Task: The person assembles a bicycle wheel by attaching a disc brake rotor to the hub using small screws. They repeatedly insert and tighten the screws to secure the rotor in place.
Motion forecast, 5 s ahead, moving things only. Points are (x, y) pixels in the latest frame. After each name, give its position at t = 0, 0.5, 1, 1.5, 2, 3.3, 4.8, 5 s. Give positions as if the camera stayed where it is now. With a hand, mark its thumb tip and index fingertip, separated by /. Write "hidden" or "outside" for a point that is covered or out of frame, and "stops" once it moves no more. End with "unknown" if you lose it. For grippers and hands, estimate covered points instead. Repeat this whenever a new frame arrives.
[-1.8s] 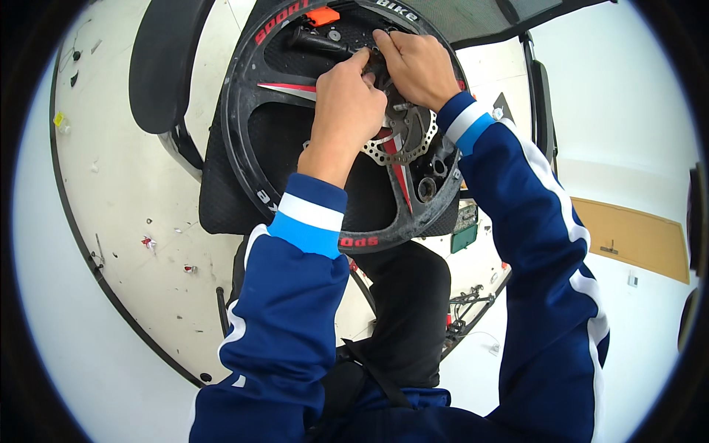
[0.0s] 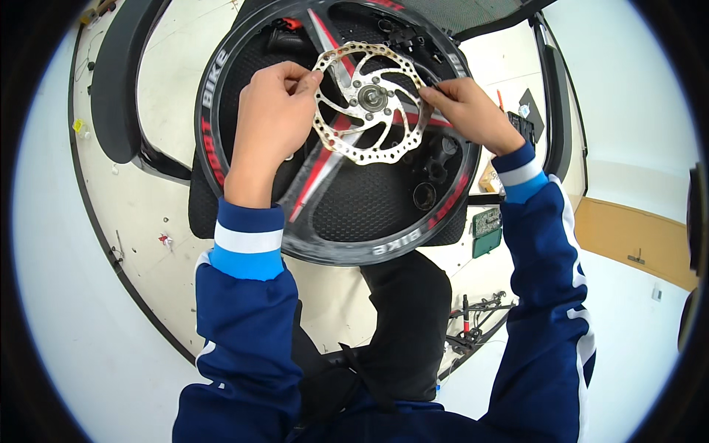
left hand: (315, 77)/(309, 88) (329, 70)/(322, 69) (331, 69)/(324, 70) (331, 76)/(323, 70) (330, 73)/(326, 72) (327, 70)/(329, 57) (327, 69)/(332, 57) (327, 67)/(336, 58)
right hand: (420, 93)/(427, 109) (405, 14)/(415, 50) (376, 15)/(378, 50) (389, 16)/(385, 45) (371, 23)/(392, 46) outside/(391, 31) (365, 4)/(370, 32) (338, 11)/(355, 40)

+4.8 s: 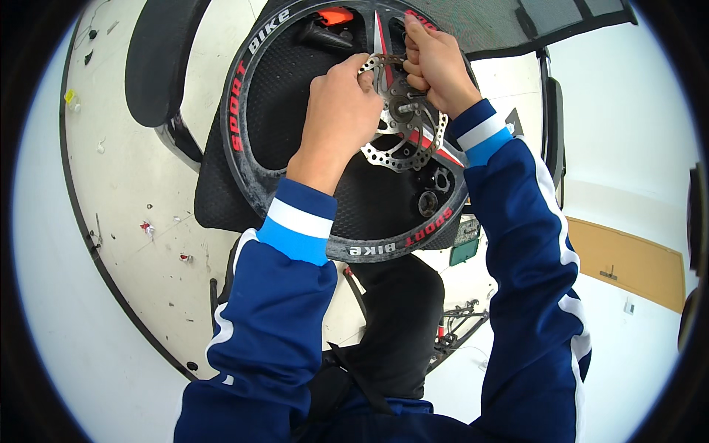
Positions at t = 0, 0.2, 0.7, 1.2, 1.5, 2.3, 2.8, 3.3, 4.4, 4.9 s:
left hand: (367, 73)/(369, 62) (368, 72)/(373, 64) (369, 72)/(372, 63) (367, 73)/(373, 64) (361, 76)/(356, 86) (374, 72)/(370, 59) (374, 72)/(370, 63) (374, 71)/(371, 63) (298, 46)/(312, 45) (337, 49)/(337, 51)
right hand: (408, 19)/(407, 46) (384, 20)/(391, 51) (365, 30)/(380, 54) (362, 44)/(379, 51) (348, 66)/(352, 61) (378, 13)/(376, 43) (367, 19)/(373, 42) (377, 9)/(386, 45) (322, 105)/(349, 90) (358, 118)/(355, 111)

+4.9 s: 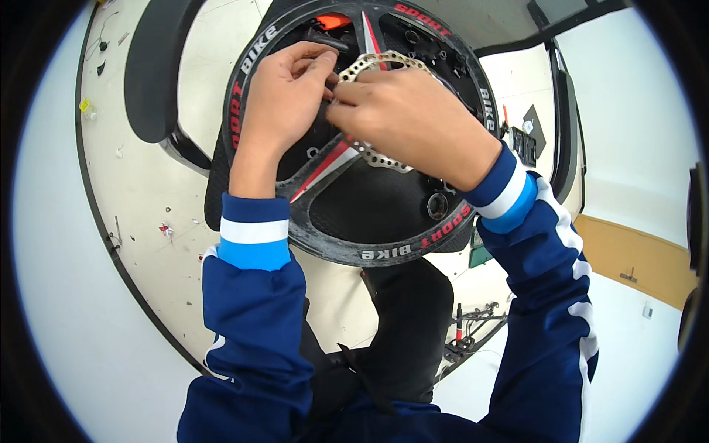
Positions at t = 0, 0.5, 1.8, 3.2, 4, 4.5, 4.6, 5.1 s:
black hex key: hidden (509, 120) (414, 195) hidden (453, 103) (435, 105) (433, 105) (428, 102)
left hand: (333, 54)/(335, 56) (389, 70)/(395, 76) (340, 162)/(375, 125) (214, 229)/(237, 136) (432, 89)/(426, 78) (436, 356)/(439, 310) (414, 379)/(422, 335) (363, 405)/(376, 353)
right hand: (358, 122)/(354, 115) (507, 113)/(486, 102) (456, 249)/(458, 243) (571, 260)/(572, 255) (422, 116)/(421, 106) (408, 121)/(408, 112) (408, 122)/(407, 112) (399, 122)/(400, 113)

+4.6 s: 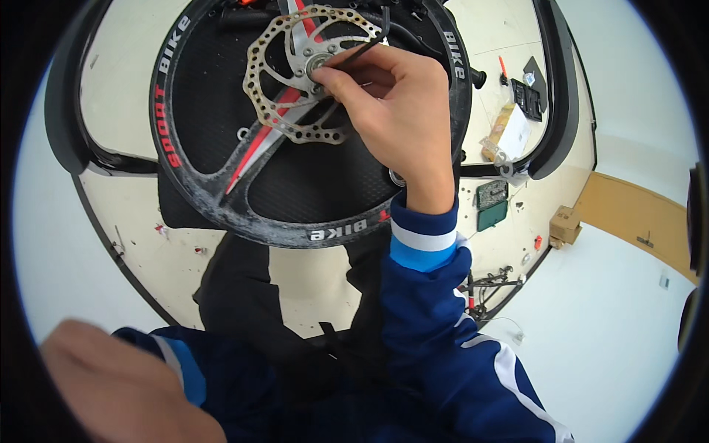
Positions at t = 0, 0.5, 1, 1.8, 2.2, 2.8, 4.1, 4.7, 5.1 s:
black hex key: (361, 50) (351, 48) (335, 49) (377, 52) (366, 54) (332, 38) (339, 32) stops
left hand: (302, 400)/(314, 348) (266, 412)/(273, 360) (130, 310)/(138, 217) (293, 24)/(308, 36) (270, 10)/(321, 28) (336, 50)/(328, 38) (338, 42)/(337, 23) (338, 34)/(339, 15) (344, 35)/(341, 11)
right hand: (330, 76)/(331, 65) (316, 78)/(319, 68) (308, 85)/(318, 83) (340, 74)/(341, 63) (335, 77)/(336, 65) (331, 69)/(336, 52) (329, 66)/(331, 50) (326, 66)/(329, 50) (323, 67)/(334, 52)

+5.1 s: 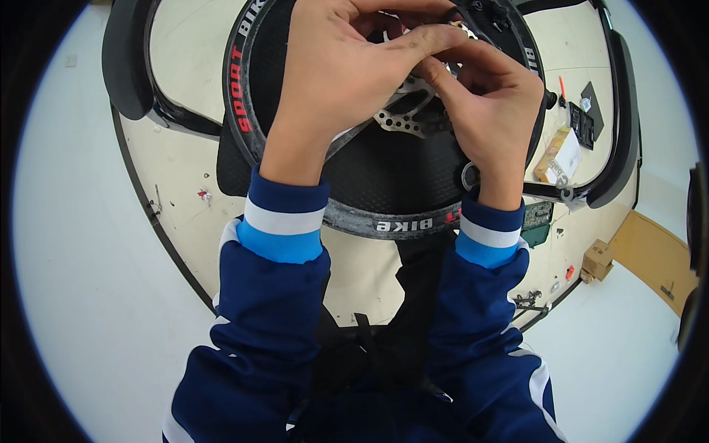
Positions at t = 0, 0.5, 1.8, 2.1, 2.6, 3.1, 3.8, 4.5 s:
black hex key: (441, 31) (516, 39) (467, 45) (465, 41) (467, 43) (477, 49) (465, 41) (468, 34)
small rotor screw: hidden (412, 82) (399, 174) stops
left hand: (452, 35)/(449, 11) (412, 88)/(404, 71) (461, 61)/(475, 32) (456, 53)/(463, 25) (472, 61)/(476, 36) (473, 63)/(490, 40) (464, 53)/(462, 18) (471, 51)/(458, 23)
right hand: (422, 61)/(432, 49) (492, 51)/(497, 46) (451, 75)/(449, 61) (446, 76)/(445, 62) (447, 71)/(448, 57) (448, 73)/(445, 55) (454, 65)/(457, 48) (452, 60)/(460, 49)

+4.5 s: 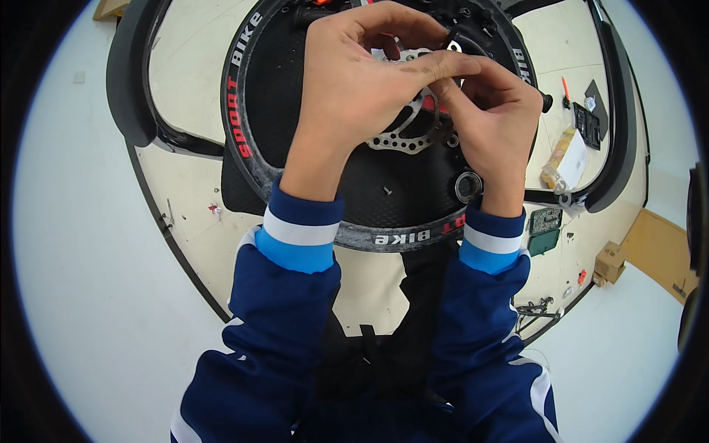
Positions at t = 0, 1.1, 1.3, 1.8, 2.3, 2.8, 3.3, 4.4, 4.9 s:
black hex key: (445, 44) (457, 40) (449, 42) (447, 36) (434, 34) (420, 34) (447, 36) hidden hidden
small rotor screw: hidden hidden hidden hidden hidden hidden (435, 86) (431, 156) hidden
left hand: (448, 62)/(433, 34) (454, 50)/(465, 26) (446, 42)/(450, 17) (463, 40)/(453, 19) (437, 43)/(429, 15) (434, 51)/(433, 31) (452, 57)/(457, 29) (409, 13)/(397, 11) (369, 9)/(353, 9)
right hand: (431, 73)/(440, 61) (443, 65)/(444, 47) (440, 66)/(443, 49) (436, 71)/(437, 55) (429, 79)/(438, 64) (433, 80)/(430, 65) (434, 74)/(438, 62) (441, 167)/(443, 156) (431, 211)/(429, 203)

